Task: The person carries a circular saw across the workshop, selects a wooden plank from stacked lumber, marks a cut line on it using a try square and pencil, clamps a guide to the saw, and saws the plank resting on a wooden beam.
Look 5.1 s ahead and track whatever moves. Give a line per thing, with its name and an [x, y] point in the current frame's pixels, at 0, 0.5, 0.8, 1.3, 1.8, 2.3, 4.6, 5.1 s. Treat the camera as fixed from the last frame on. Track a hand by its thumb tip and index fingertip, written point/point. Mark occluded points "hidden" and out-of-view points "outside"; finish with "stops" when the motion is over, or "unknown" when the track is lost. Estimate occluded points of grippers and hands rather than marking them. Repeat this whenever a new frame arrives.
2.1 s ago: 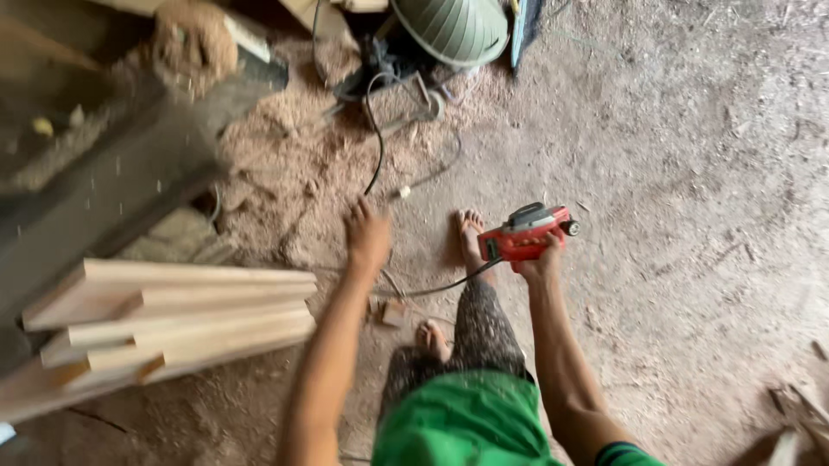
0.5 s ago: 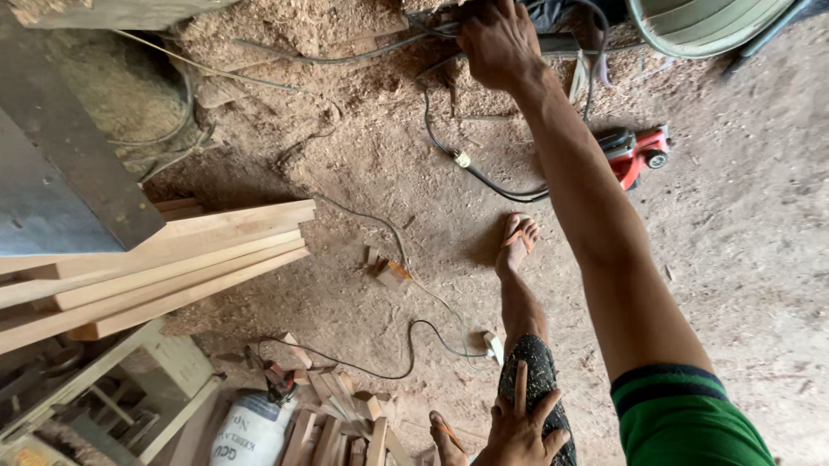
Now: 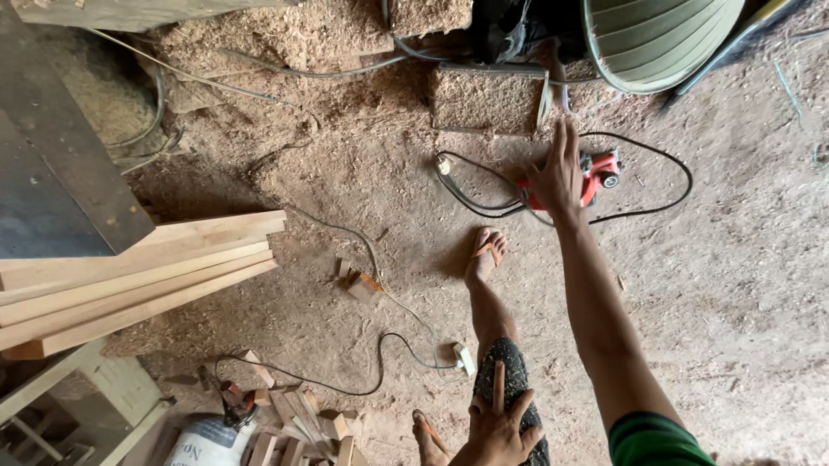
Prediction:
dusty dark rectangular box: [487, 100] [474, 94] [472, 102] [412, 87] [399, 85] [399, 85] hidden hidden
left hand: [540, 429]/[531, 392] [535, 426]/[526, 390] [539, 421]/[529, 383] [548, 416]/[536, 377] [552, 414]/[540, 374] [505, 446]/[500, 408] unknown
right hand: [514, 155]/[563, 94] [477, 118]/[527, 15] [452, 140]/[479, 37] [387, 128]/[377, 39] [368, 132]/[364, 42] [545, 411]/[571, 399] outside outside

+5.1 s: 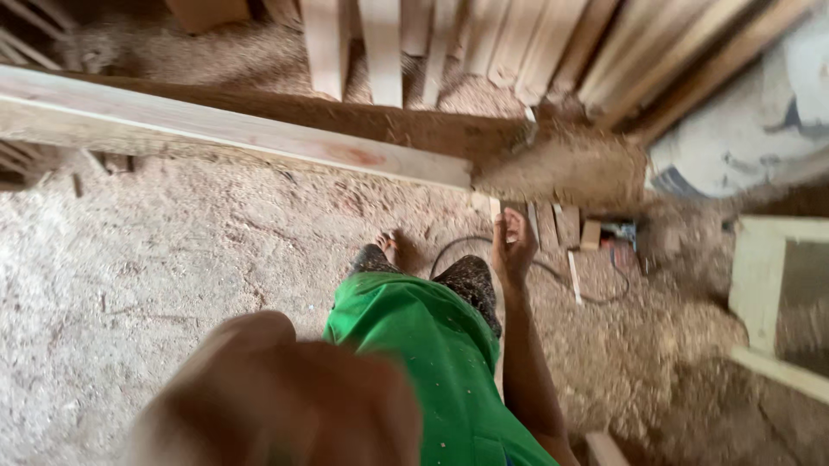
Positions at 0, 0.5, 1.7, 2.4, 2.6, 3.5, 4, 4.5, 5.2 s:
long pale wooden plank: [233, 127] [270, 137] [403, 141] [379, 175] [384, 180] [367, 170] [451, 115] [515, 106] [555, 34]
left hand: outside/[328, 455] [413, 216]/[412, 216] [429, 238]/[431, 233] [330, 152]/[335, 161] [331, 159]/[333, 164] [279, 155]/[286, 148] [295, 101]/[305, 84] [368, 91]/[406, 85] [436, 31]/[477, 28]
right hand: [497, 213]/[504, 204] [445, 188]/[450, 159] [594, 181]/[598, 138] [591, 215]/[594, 192] [599, 221]/[604, 197] [612, 181]/[607, 202] [743, 144]/[766, 130] [824, 153]/outside outside

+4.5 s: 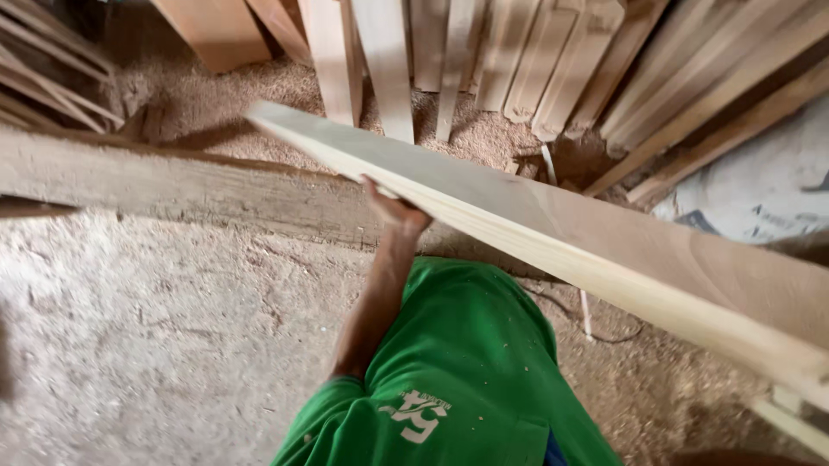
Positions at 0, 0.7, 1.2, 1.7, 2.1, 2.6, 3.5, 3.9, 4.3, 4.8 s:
long pale wooden plank: [499, 214] [550, 161] [453, 59] outside outside stops
short pale wooden plank: [330, 58] [330, 58] [330, 58] [330, 58] [330, 58] [320, 100] [283, 179] [262, 197] [211, 192] [228, 199]
left hand: [361, 181]/[402, 165] [431, 116]/[474, 110] [330, 130]/[311, 122] [275, 153]/[263, 151] [278, 157]/[272, 157] [286, 162]/[274, 159] [256, 155]/[275, 148] [255, 199]/[257, 208] [285, 189]/[265, 204] [300, 237]/[320, 230]
right hand: [807, 322]/outside [601, 89]/[635, 17] unknown

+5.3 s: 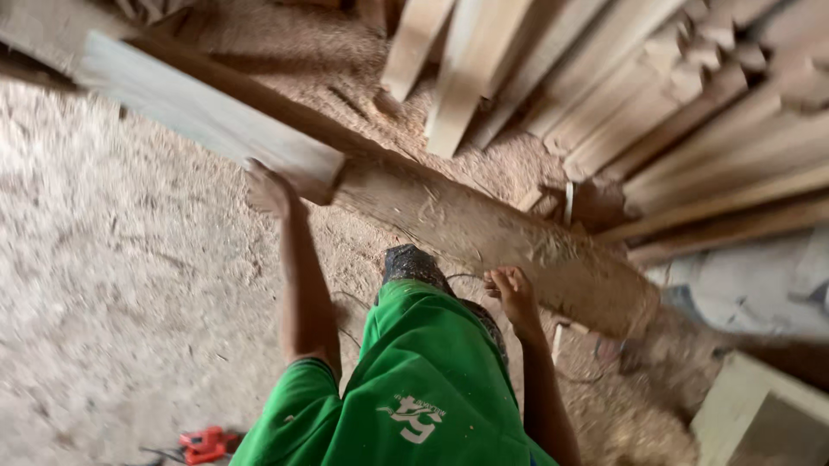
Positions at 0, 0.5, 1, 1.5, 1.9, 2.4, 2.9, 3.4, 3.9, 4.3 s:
short pale wooden plank: [214, 114] [301, 149] stops
left hand: [242, 159]/[252, 162] [529, 290]/[528, 289] [527, 338]/[502, 336] [671, 441]/[658, 430] [701, 430]/[698, 422] [659, 453]/[645, 442] outside outside outside outside
right hand: [497, 271]/[494, 273] [532, 389]/[532, 386] outside outside outside outside outside outside outside outside

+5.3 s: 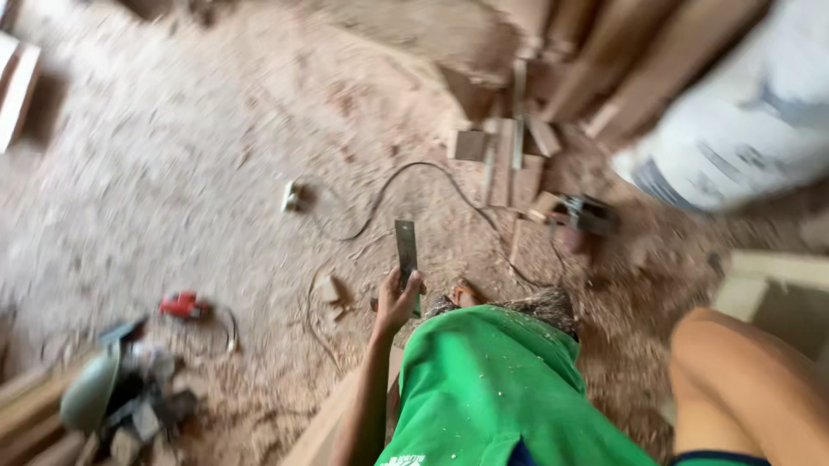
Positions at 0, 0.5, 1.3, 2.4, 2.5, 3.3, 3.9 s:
metal try square with orange handle: [407, 259] [344, 273] [219, 136] [136, 19] [136, 6] outside outside
black pencil: hidden hidden [315, 109] outside outside outside outside
left hand: [418, 274]/[419, 278] [358, 274]/[363, 279] [230, 135]/[238, 135] [145, 25]/[156, 40] [143, 9]/[156, 27] outside outside

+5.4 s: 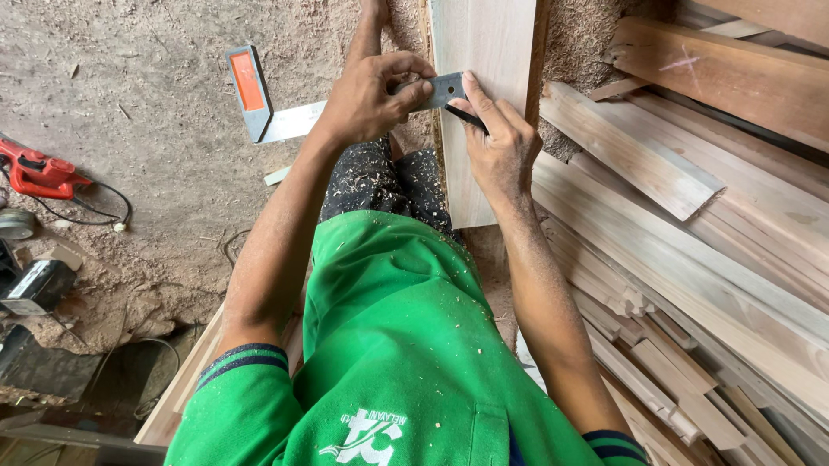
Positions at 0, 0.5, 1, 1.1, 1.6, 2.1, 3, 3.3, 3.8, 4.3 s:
metal try square with orange handle: [311, 119] [305, 106] [302, 100] [303, 100] [303, 102] [304, 97] [304, 91] [304, 90] [303, 88] [295, 70]
black pencil: [466, 118] [465, 106] [467, 106] [466, 105] [466, 103] [543, 87] [493, 115] [496, 113] [503, 114] [504, 113]
left hand: [429, 87]/[428, 75] [426, 76]/[424, 68] [426, 73]/[424, 62] [427, 73]/[425, 62] [428, 68]/[427, 58] [427, 67]/[427, 61] [427, 64]/[430, 54] [427, 62]/[431, 53] [425, 58]/[429, 48] [419, 34]/[423, 23]
right hand: [460, 113]/[467, 72] [459, 105]/[467, 62] [459, 102]/[467, 60] [460, 103]/[468, 60] [458, 101]/[466, 58] [523, 88]/[507, 94] [474, 90]/[477, 71] [474, 84]/[475, 66] [481, 84]/[482, 71] [482, 83]/[486, 72]

